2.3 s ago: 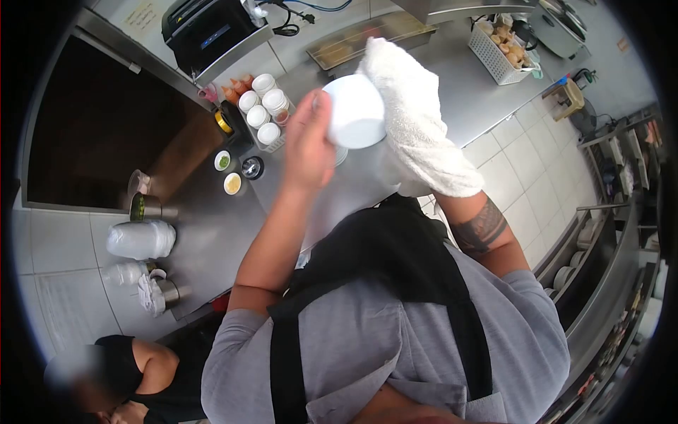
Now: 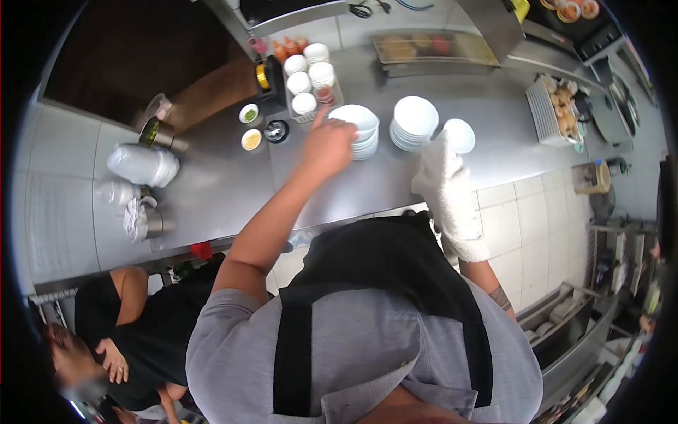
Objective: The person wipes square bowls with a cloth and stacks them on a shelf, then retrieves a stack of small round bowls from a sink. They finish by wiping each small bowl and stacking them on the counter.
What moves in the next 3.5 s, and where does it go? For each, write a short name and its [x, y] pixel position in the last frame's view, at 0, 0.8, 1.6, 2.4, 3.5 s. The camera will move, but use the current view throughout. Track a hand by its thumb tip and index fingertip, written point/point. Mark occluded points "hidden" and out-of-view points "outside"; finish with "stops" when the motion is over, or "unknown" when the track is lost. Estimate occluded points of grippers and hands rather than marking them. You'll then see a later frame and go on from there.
white cloth: [447, 193] [386, 183] [463, 198] [557, 191] [421, 219]
small round white bowl: [354, 123] [326, 183] [441, 160] [471, 134] [467, 163]
small round white bowl: hidden [350, 124] [350, 124] [350, 124] [399, 210]
left hand: [352, 136]/[352, 136] [360, 191]/[347, 144] [445, 165]/[448, 139] [468, 153]/[472, 143] [402, 205]/[410, 188]
right hand: [453, 165]/[449, 142] [354, 176]/[340, 151] [434, 176]/[449, 152] [562, 171]/[560, 162] [399, 208]/[386, 182]

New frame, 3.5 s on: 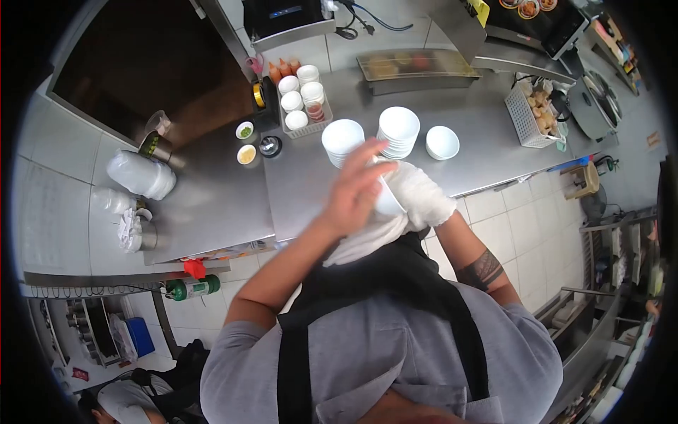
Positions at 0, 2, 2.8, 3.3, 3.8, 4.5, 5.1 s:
white cloth: [408, 204] [459, 161] [412, 170] [451, 176] [518, 157] [481, 182] [439, 229]
small round white bowl: [386, 196] [444, 136] [444, 136] [444, 136] [444, 136] hidden hidden
small round white bowl: [343, 137] [344, 134] [386, 149] [419, 143] [461, 144] [446, 137] [446, 137]
left hand: [388, 186]/[394, 170] [353, 152]/[348, 152] [406, 156]/[393, 126] [423, 119]/[429, 123] [457, 163]/[452, 152] [458, 163]/[462, 149] [474, 204]/[488, 198]
right hand: [386, 194]/[373, 172] [440, 153]/[447, 139] [380, 159]/[373, 144] [437, 182]/[434, 173] [536, 141]/[522, 134] [475, 197]/[482, 181] [442, 212]/[429, 208]

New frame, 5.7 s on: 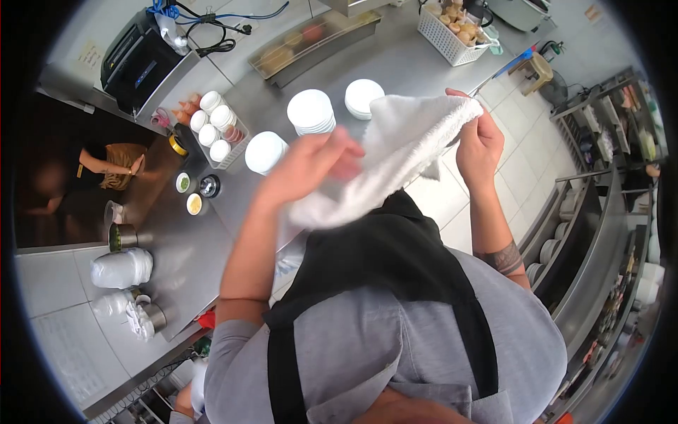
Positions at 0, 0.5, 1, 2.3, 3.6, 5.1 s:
white cloth: [392, 154] [452, 108] [427, 172] [364, 188] [471, 98] [310, 163]
small round white bowl: [265, 152] [265, 152] [265, 152] [323, 173] [366, 94] [365, 95]
left hand: [355, 147]/[366, 157] [405, 50]/[398, 43] [317, 129]/[306, 112] [330, 167]/[322, 141] [365, 92]/[340, 87] [274, 166]/[274, 164]
right hand: [458, 112]/[448, 98] [530, 117]/[513, 92] [433, 158]/[431, 156] [322, 149]/[317, 146] [505, 85]/[480, 70] [327, 158]/[321, 151]

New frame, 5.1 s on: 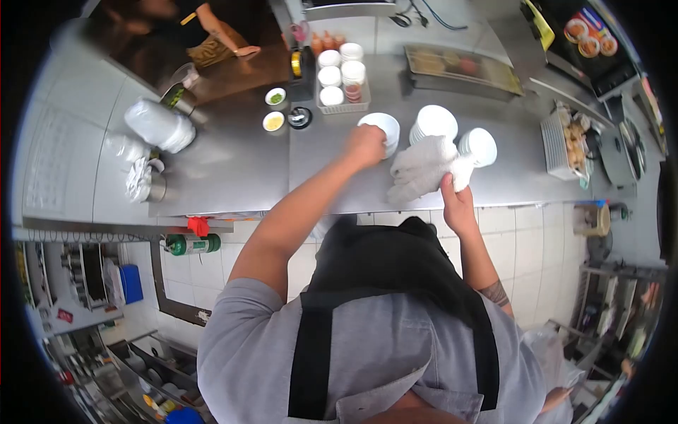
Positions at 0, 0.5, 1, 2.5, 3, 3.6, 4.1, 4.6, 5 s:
white cloth: [427, 167] [446, 175] [442, 186] [456, 130] [464, 143] [468, 161] [522, 179] [552, 230] [565, 213]
small round white bowl: [379, 130] [380, 129] [378, 128] [426, 140] [448, 160] [447, 160] [484, 187] [486, 146] [484, 144]
left hand: [382, 146]/[383, 143] [378, 146]/[380, 144] [378, 153]/[380, 147] [438, 128]/[448, 125] [460, 177]/[461, 128] [466, 136]/[472, 137] [483, 166]/[489, 162] [487, 130]/[479, 126] [461, 118]/[452, 109]
right hand: [447, 175]/[439, 165] [457, 186]/[450, 177] [453, 196]/[445, 187] [445, 144]/[445, 124] [456, 148]/[449, 141] [443, 188]/[449, 167] [518, 186]/[521, 177] [570, 226]/[566, 218] [597, 253]/[593, 218]

